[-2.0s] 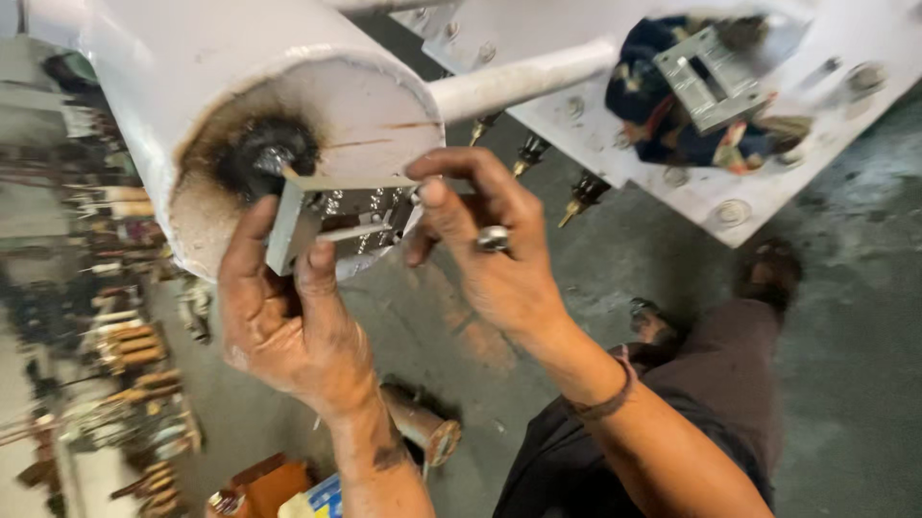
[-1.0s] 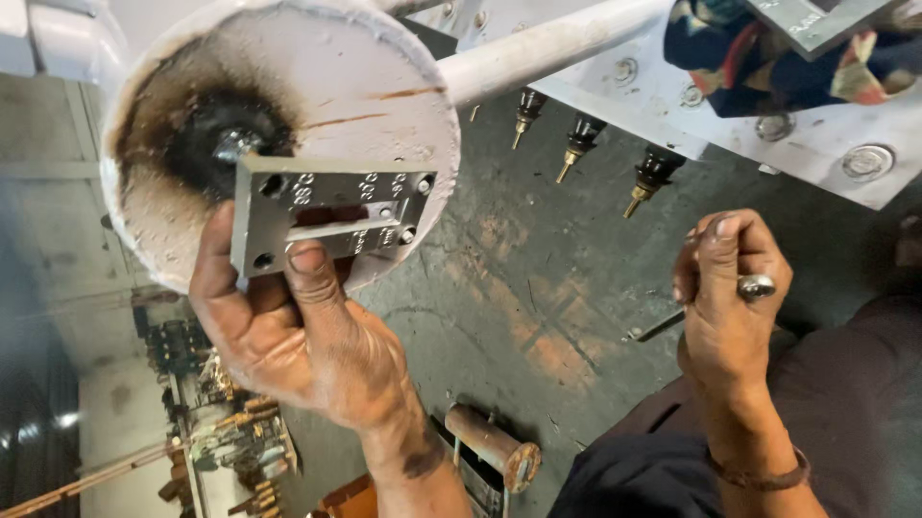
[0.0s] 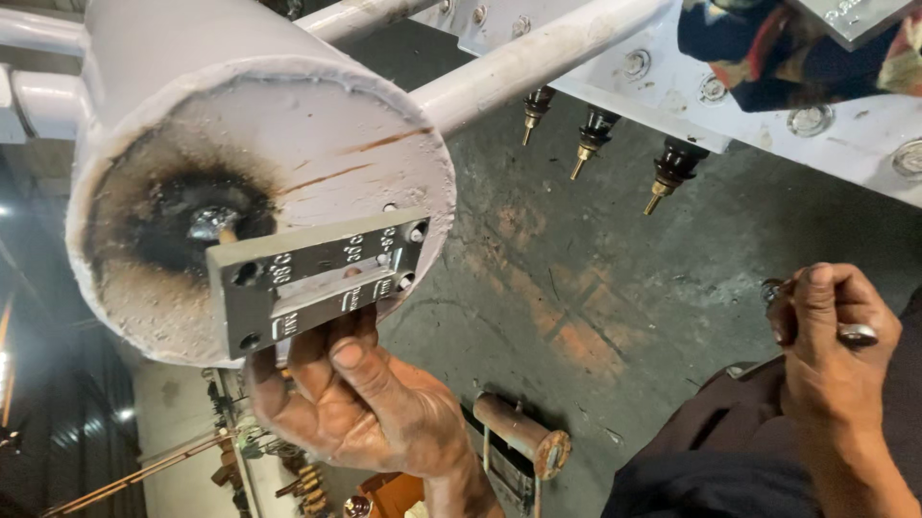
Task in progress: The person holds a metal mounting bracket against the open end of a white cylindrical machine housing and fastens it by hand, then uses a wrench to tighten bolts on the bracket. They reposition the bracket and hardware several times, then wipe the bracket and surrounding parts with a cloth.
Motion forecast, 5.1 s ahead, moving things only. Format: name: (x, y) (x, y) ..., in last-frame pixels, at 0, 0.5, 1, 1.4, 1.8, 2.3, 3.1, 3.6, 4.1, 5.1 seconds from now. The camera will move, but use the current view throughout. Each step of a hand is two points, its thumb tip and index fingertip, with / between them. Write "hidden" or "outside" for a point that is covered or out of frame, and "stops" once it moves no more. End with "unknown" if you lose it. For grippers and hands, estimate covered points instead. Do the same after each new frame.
grey slotted metal bracket: (323, 283) (329, 283) (329, 274) (319, 272) (332, 257) (329, 265) (339, 251) (411, 190) (453, 180) (502, 126)
steel ring wrench: (818, 317) (599, 289) (505, 269) (503, 279) (500, 284) (535, 264) (506, 256) (551, 203) (587, 172) (650, 161)
left hand: (340, 344)/(262, 340) (328, 312)/(192, 313) (349, 295)/(174, 303) (349, 311)/(201, 330) (331, 296)/(208, 303) (331, 341)/(255, 355) (325, 321)/(248, 287) (345, 240)/(301, 210) (383, 228)/(317, 206) (410, 226)/(362, 174)
right hand: (812, 270)/(790, 303) (532, 253)/(550, 220) (411, 259)/(399, 195) (413, 267)/(405, 196) (409, 266)/(421, 194) (459, 243)/(461, 187) (416, 246)/(425, 170) (486, 146)/(473, 149) (505, 127)/(496, 114) (603, 96)/(595, 85)

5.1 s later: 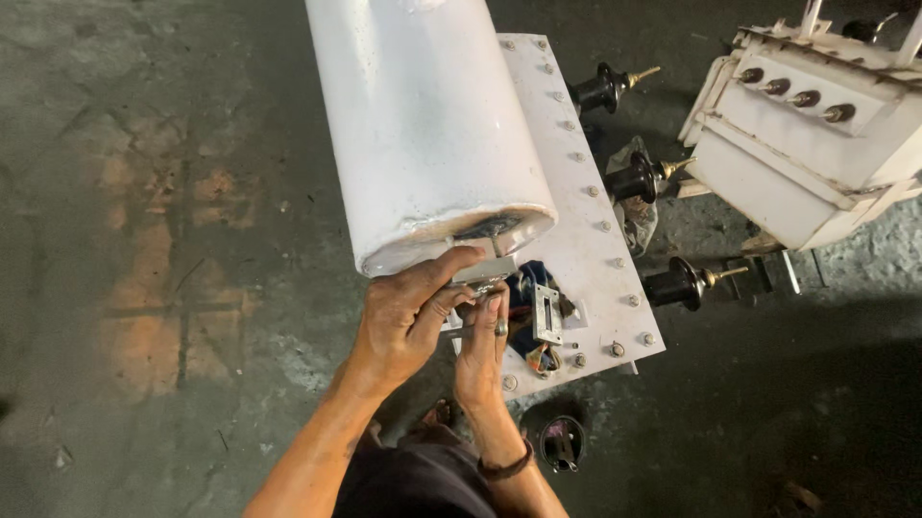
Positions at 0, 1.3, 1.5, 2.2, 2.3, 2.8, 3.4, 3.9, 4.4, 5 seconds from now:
grey slotted metal bracket: (481, 281) (457, 350) (454, 334) (453, 329) (456, 326) (463, 326) (446, 381) (499, 386) (491, 354) (481, 352)
steel ring wrench: (475, 331) (533, 289) (505, 263) (404, 347) (415, 337) (476, 316) (577, 356) (524, 379) (515, 306) (505, 313)
left hand: (455, 292)/(467, 258) (468, 279)/(487, 264) (463, 270)/(485, 260) (465, 265)/(469, 243) (465, 265)/(472, 245) (476, 262)/(479, 242) (471, 327)/(481, 295) (521, 343)/(529, 328) (505, 266)/(507, 254) (496, 255)/(505, 259)
right hand: (495, 301)/(481, 283) (826, 266)/outside (790, 201)/(887, 22) (623, 391)/(597, 315) (667, 391)/(586, 367) (772, 405)/(615, 436) (717, 290)/(612, 274) (571, 352)/(525, 323) (527, 318)/(510, 344) (520, 344)/(505, 381)

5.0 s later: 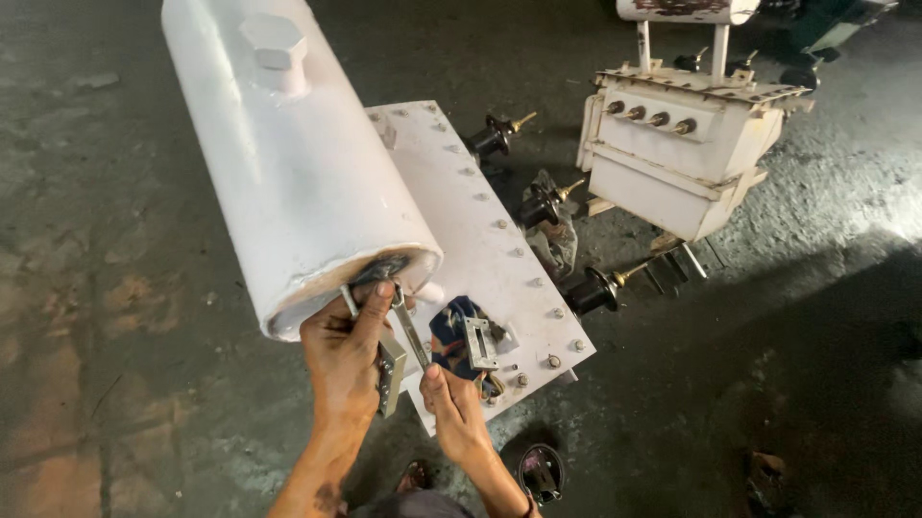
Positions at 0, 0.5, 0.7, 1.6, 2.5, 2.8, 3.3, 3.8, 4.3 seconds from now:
grey slotted metal bracket: (390, 374) (396, 374) (397, 365) (360, 381) (341, 317) (340, 312) (329, 318) (336, 317) (338, 311)
steel ring wrench: (413, 340) (420, 338) (421, 334) (438, 375) (422, 338) (413, 325) stops
left hand: (386, 290)/(397, 293) (387, 284)/(394, 292) (388, 282)/(396, 283) (354, 375)/(351, 334) (323, 327)/(329, 316) (326, 326)/(334, 319) (314, 325)/(321, 317) (329, 326)/(331, 320) (323, 318)/(319, 314)
right hand: (437, 365)/(434, 403) (442, 366)/(439, 405) (444, 363)/(444, 405) (403, 413)/(388, 410) (365, 342)/(349, 329) (361, 332)/(341, 320) (359, 335)/(338, 329) (359, 338)/(337, 335) (372, 324)/(359, 318)

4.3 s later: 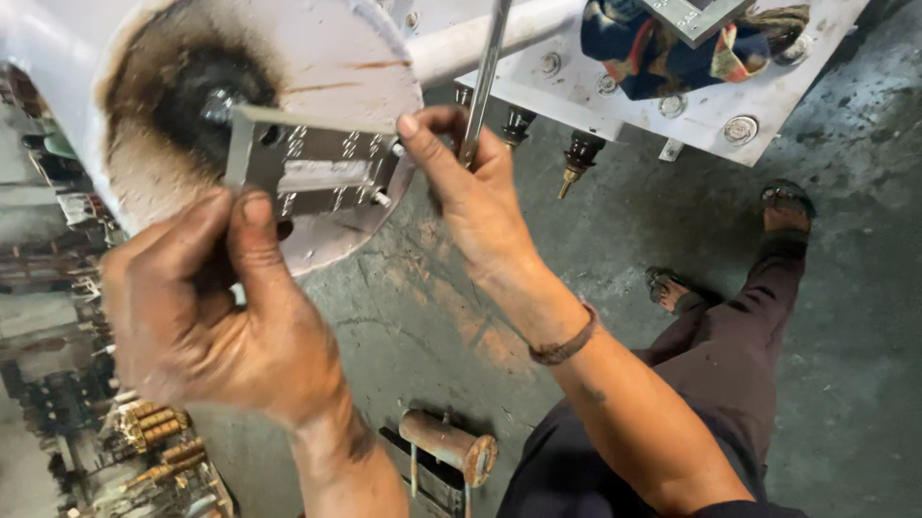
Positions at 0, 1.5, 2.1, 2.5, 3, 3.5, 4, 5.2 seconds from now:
grey slotted metal bracket: (314, 167) (257, 184) (229, 185) (201, 182) (94, 119) (215, 142) (236, 128) (243, 147)
steel ring wrench: (486, 75) hidden (342, 152) (592, 98) (646, 155) outside outside (501, 169)
left hand: (252, 206)/(229, 208) (269, 201)/(218, 174) (204, 205)/(194, 184) (238, 210)/(201, 174) (263, 177)/(234, 136) (358, 230)/(368, 210) (381, 199)/(389, 184) (455, 196)/(444, 191)
right hand: (414, 130)/(409, 136) (413, 243)/(412, 240) (385, 249)/(411, 265) (552, 179)/(554, 223) (657, 189)/(704, 215) (760, 3)/(799, 8) outside (591, 200)/(580, 197)

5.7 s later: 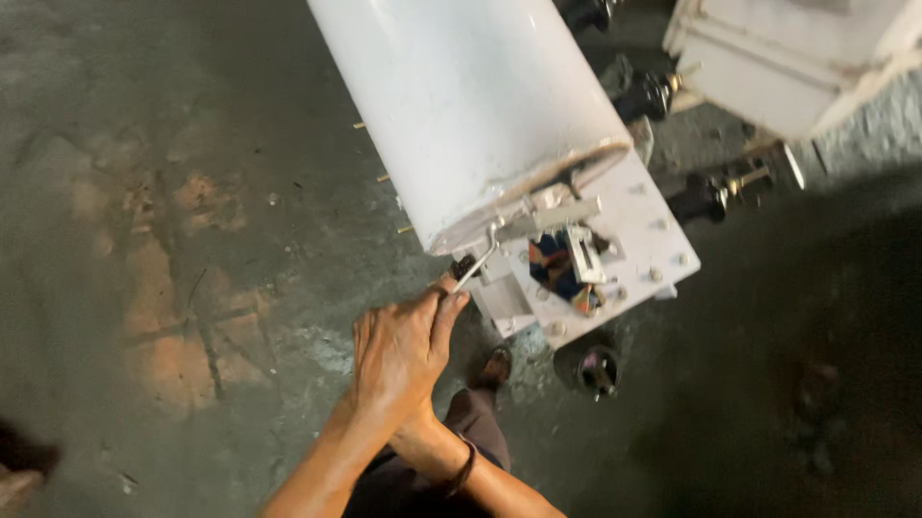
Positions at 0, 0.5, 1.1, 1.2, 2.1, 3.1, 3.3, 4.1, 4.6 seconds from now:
grey slotted metal bracket: (547, 220) (547, 220) (547, 220) (547, 220) (547, 220) (519, 217) (542, 222) (552, 215) (544, 219)
steel ring wrench: (468, 276) (444, 247) (423, 249) (410, 279) (688, 347) (783, 284) (801, 272) (525, 244) (506, 253)
left hand: (459, 297)/(447, 294) (428, 266)/(418, 263) (418, 268)/(396, 277) (420, 298)/(397, 308) (562, 322)/(594, 291) (536, 235)/(499, 227) (535, 258)/(505, 220) (529, 244)/(545, 187) (518, 253)/(534, 187)
right hand: (374, 366)/(361, 356) (304, 268)/(301, 255) (309, 265)/(308, 260) (350, 303)/(353, 302) outside/(891, 376) outside outside (618, 249)/(593, 265) (574, 236)/(565, 262)

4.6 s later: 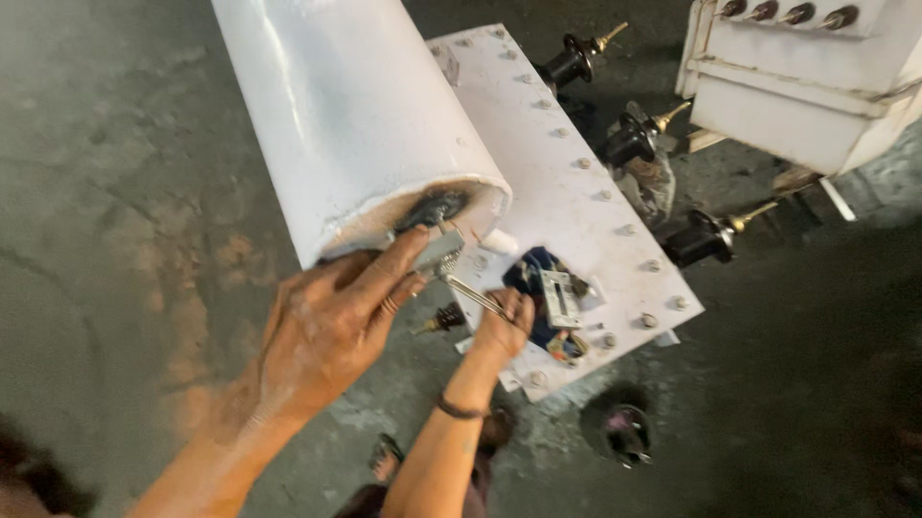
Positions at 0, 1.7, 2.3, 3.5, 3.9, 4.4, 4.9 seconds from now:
grey slotted metal bracket: (435, 255) (421, 265) (439, 265) (450, 331) (495, 270) stops
steel ring wrench: (474, 295) (553, 325) (412, 221) (567, 442) (643, 389) (616, 285) (617, 255)
left hand: (414, 286)/(416, 226) (414, 296)/(389, 261) (449, 294)/(429, 266) (443, 349)/(427, 347) (489, 289)/(486, 271) (497, 332)/(491, 309) (507, 302)/(514, 279)
right hand: (541, 277)/(532, 303) (578, 344)/(572, 364) (495, 246)/(579, 205) (587, 471)/(592, 510) (644, 437)/(653, 473) (586, 321)/(605, 327) (551, 303)/(586, 300)

